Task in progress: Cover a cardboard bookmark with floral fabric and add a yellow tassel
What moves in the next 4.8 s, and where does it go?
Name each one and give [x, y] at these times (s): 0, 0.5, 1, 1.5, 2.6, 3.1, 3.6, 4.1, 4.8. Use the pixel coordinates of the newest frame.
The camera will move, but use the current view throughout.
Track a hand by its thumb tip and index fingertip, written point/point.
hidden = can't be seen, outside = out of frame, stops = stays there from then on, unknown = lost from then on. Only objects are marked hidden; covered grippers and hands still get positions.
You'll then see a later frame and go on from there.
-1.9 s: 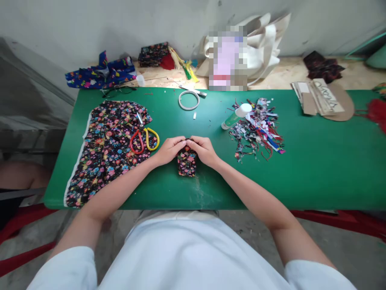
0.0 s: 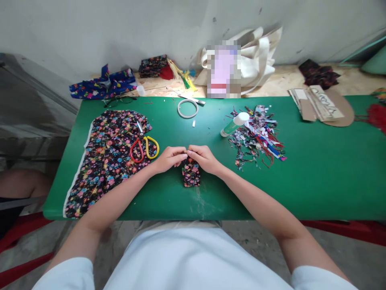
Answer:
floral fabric-covered cardboard bookmark: [191, 170] [190, 165] [186, 161] [190, 162] [192, 166] [193, 168] [191, 162] [189, 156] [187, 151]
left hand: [190, 155]/[183, 161] [189, 151]/[181, 155] [184, 146]/[181, 150] [188, 149]/[184, 155] [190, 153]/[188, 158] [191, 154]/[183, 162] [189, 149]/[188, 153] [193, 153]/[180, 163] [187, 147]/[177, 157]
right hand: [185, 150]/[193, 158] [192, 140]/[194, 148] [188, 145]/[197, 149] [186, 147]/[195, 155] [187, 150]/[193, 156] [188, 152]/[191, 158] [186, 155]/[185, 155] [190, 149]/[191, 153] [187, 152]/[197, 161]

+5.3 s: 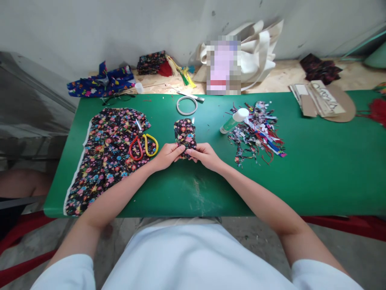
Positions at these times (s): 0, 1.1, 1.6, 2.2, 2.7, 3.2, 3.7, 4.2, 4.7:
floral fabric-covered cardboard bookmark: [185, 139] [191, 137] [196, 144] [195, 147] [199, 135] [184, 142] [183, 141] [184, 154] [184, 161]
left hand: [187, 145]/[177, 160] [191, 151]/[182, 163] [190, 158]/[181, 168] [190, 159]/[177, 167] [181, 138]/[178, 147] [186, 142]/[182, 143] [186, 143]/[182, 143] [181, 139]/[183, 137] [187, 147]/[183, 145]
right hand: [185, 150]/[190, 158] [186, 151]/[188, 152] [192, 142]/[191, 144] [197, 135]/[198, 139] [211, 135]/[206, 141] [195, 150]/[192, 140] [188, 146]/[200, 153] [185, 155]/[197, 158] [187, 146]/[187, 145]

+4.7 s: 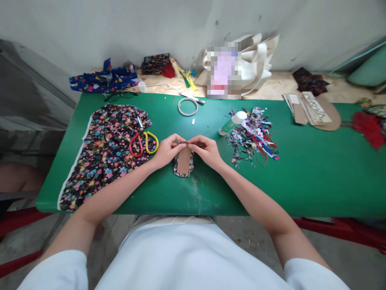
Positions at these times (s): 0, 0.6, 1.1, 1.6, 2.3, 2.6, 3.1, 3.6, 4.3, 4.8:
floral fabric-covered cardboard bookmark: [184, 160] [182, 159] [184, 154] [180, 154] [173, 153] stops
red and yellow handled scissors: [144, 138] [144, 138] [150, 129] [158, 117] [200, 144] [200, 145] [199, 145] [199, 145] [199, 147] [203, 137]

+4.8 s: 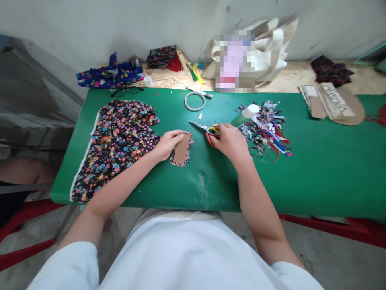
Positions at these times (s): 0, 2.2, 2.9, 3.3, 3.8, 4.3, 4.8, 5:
floral fabric-covered cardboard bookmark: [182, 149] [190, 148] stops
green and white glue bottle: [244, 117] [229, 114] [218, 127] [198, 122] [198, 124] [198, 124] [198, 125] [197, 127]
left hand: [185, 134]/[189, 135] [180, 133]/[180, 138] [184, 143]/[183, 141] [182, 143]/[179, 142] [173, 137]/[173, 138] [175, 139]/[177, 140] [190, 152]/[190, 138] [190, 154]/[191, 139]
right hand: [211, 134]/[214, 131] [228, 118]/[229, 115] [217, 113]/[214, 120] [202, 105]/[196, 116] [197, 109]/[194, 121] [199, 109]/[195, 121] [198, 112]/[192, 123] [198, 117]/[192, 128]

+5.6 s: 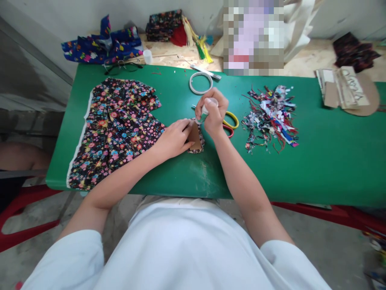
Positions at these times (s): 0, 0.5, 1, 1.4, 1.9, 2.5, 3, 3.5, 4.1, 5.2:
green and white glue bottle: [206, 110] [202, 118] [205, 134] [214, 138] [204, 107] [202, 116] [210, 139] [205, 120] [200, 107] [213, 144]
right hand: [207, 95]/[204, 104] [200, 105]/[198, 116] [204, 122]/[202, 133] [227, 123]/[216, 134] [201, 85]/[203, 99] [198, 95]/[201, 111] [212, 120]/[212, 134] [207, 99]/[208, 113] [201, 85]/[201, 99] [212, 135]/[214, 142]

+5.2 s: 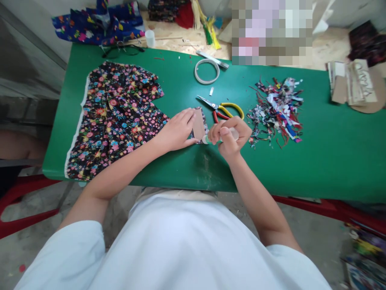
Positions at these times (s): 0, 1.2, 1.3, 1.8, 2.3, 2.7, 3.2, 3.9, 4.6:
floral fabric-covered cardboard bookmark: [198, 126] [200, 125] [201, 124] [205, 113] [202, 110] [203, 121] [207, 126] [207, 126] [212, 116]
green and white glue bottle: [220, 136] [264, 75] [260, 78] stops
left hand: [197, 141]/[197, 115] [197, 139]/[200, 112] [197, 139]/[202, 111] [204, 138]/[205, 97] [204, 126]/[194, 81] [201, 118]/[195, 111] [195, 97]/[194, 115] [202, 112]/[200, 135] [202, 110]/[206, 127]
right hand: [219, 127]/[220, 135] [240, 83]/[259, 79] [238, 87]/[257, 83] [245, 94]/[255, 91] [203, 124]/[211, 109] [208, 126]/[208, 111] [213, 126]/[207, 116] [213, 125]/[211, 105] [203, 121]/[202, 127]

